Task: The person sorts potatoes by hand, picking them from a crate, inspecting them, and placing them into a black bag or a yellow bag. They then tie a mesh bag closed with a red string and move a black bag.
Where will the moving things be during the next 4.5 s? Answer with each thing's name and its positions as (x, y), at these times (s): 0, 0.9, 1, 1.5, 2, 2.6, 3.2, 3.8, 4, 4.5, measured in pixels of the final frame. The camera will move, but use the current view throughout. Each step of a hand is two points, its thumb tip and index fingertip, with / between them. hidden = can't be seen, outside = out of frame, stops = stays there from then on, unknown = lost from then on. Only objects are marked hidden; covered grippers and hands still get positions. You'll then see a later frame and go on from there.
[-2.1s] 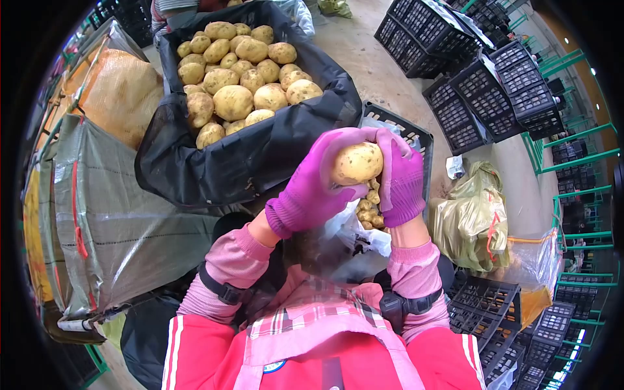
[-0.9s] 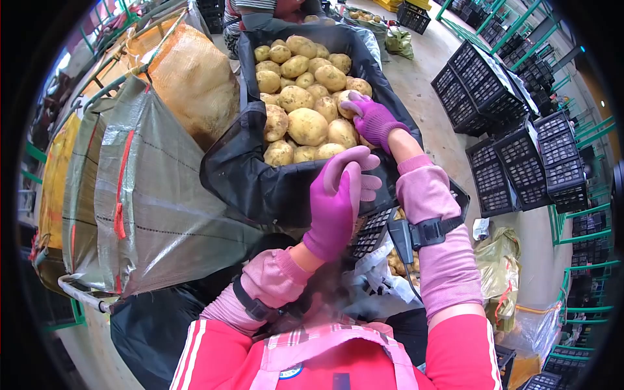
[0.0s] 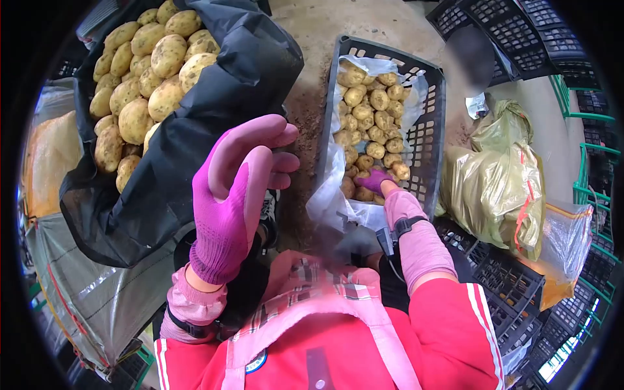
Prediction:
oval yellow potato: hidden (362, 127) (330, 148) (231, 226) (203, 226) (284, 213) hidden hidden hidden hidden
brownish potato: hidden (323, 156) (280, 173) (231, 271) (218, 276) (308, 273) hidden hidden hidden hidden
left hand: (261, 147)/(279, 122) (274, 133)/(297, 116) (255, 166)/(258, 111) (182, 241)/(241, 166) (163, 252)/(210, 161) (225, 189)/(252, 135) (227, 172)/(248, 154) (302, 199)/(320, 171) (313, 161)/(320, 142) (325, 163)/(318, 128)
right hand: (356, 180)/(372, 171) (404, 139)/(354, 96) (355, 195)/(342, 94) (200, 252)/(214, 156) (193, 275)/(215, 142) (313, 248)/(278, 206) unknown

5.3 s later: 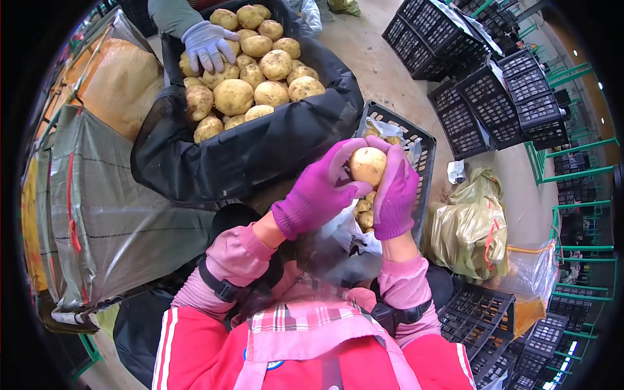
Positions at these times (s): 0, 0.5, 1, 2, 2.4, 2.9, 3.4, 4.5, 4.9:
round yellow potato: (368, 166) (357, 149) (349, 151) (350, 121) (241, 57) stops
black mesh liner bag: (249, 146) (249, 146) (249, 146) (249, 146) (249, 146) (249, 146) (258, 148) (300, 174) (272, 160)
left hand: (367, 191)/(365, 147) (346, 168)/(346, 115) (312, 135)/(343, 117) (299, 144)/(298, 106) (269, 155)/(267, 114) (247, 140)/(250, 109) (165, 132)/(140, 124) (239, 218)/(182, 182) (233, 206)/(246, 188)
right hand: (393, 148)/(371, 139) (380, 154)/(369, 121) (367, 151)/(375, 120) (343, 118)/(353, 95) (244, 67)/(235, 53) (226, 49)/(240, 28) (312, 99)/(315, 81) (399, 84)/(390, 69) (308, 241)/(301, 210)

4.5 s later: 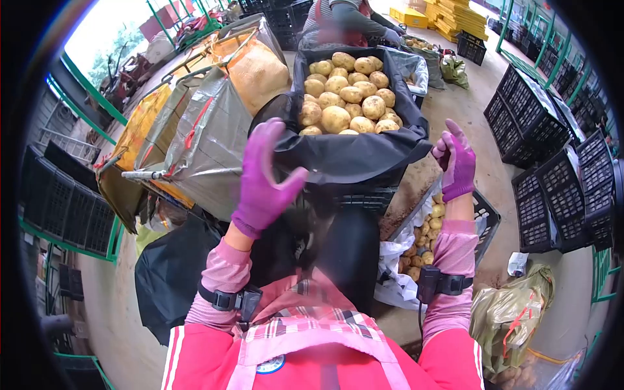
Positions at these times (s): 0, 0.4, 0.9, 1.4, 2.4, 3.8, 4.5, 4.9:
red string: hidden hidden hidden (309, 155) (300, 128) (290, 128) (319, 143) (332, 139)
black mesh liner bag: (346, 154) (339, 155) (334, 150) (369, 141) (359, 122) (359, 122) (346, 145) (335, 130)
left hand: (302, 167)/(283, 126) (304, 176)/(317, 165) (315, 181)/(320, 165) (347, 141)/(339, 145) (309, 88)/(301, 117) (281, 119)/(288, 122) (301, 141)/(315, 129) (278, 121)/(272, 114)
right hand: (446, 131)/(446, 121) (341, 215)/(347, 199) (323, 186)/(336, 187) (258, 185)/(272, 192) (412, 176)/(410, 160) (334, 129)/(339, 119) (336, 142)/(338, 130) (340, 120)/(342, 114)

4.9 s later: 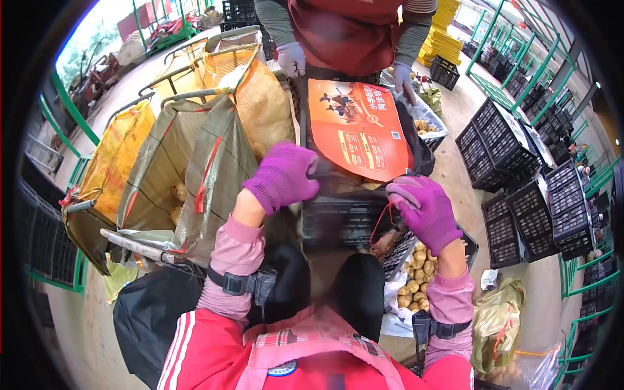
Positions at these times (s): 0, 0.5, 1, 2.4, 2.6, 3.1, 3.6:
red string: (382, 216) (361, 175) hidden hidden hidden hidden hidden
black mesh liner bag: (351, 183) (349, 174) (355, 172) (356, 160) stops
left hand: (312, 183)/(306, 174) (323, 144)/(305, 133) (318, 123)/(308, 101) (366, 60)/(365, 60) (368, 59)/(366, 58) (358, 54)/(353, 49) (369, 55)/(364, 47)
right hand: (393, 199)/(392, 190) (383, 148)/(382, 150) (386, 134)/(382, 139) (401, 139)/(409, 124) (401, 160)/(416, 143) (398, 180)/(408, 167) (400, 180)/(408, 169)

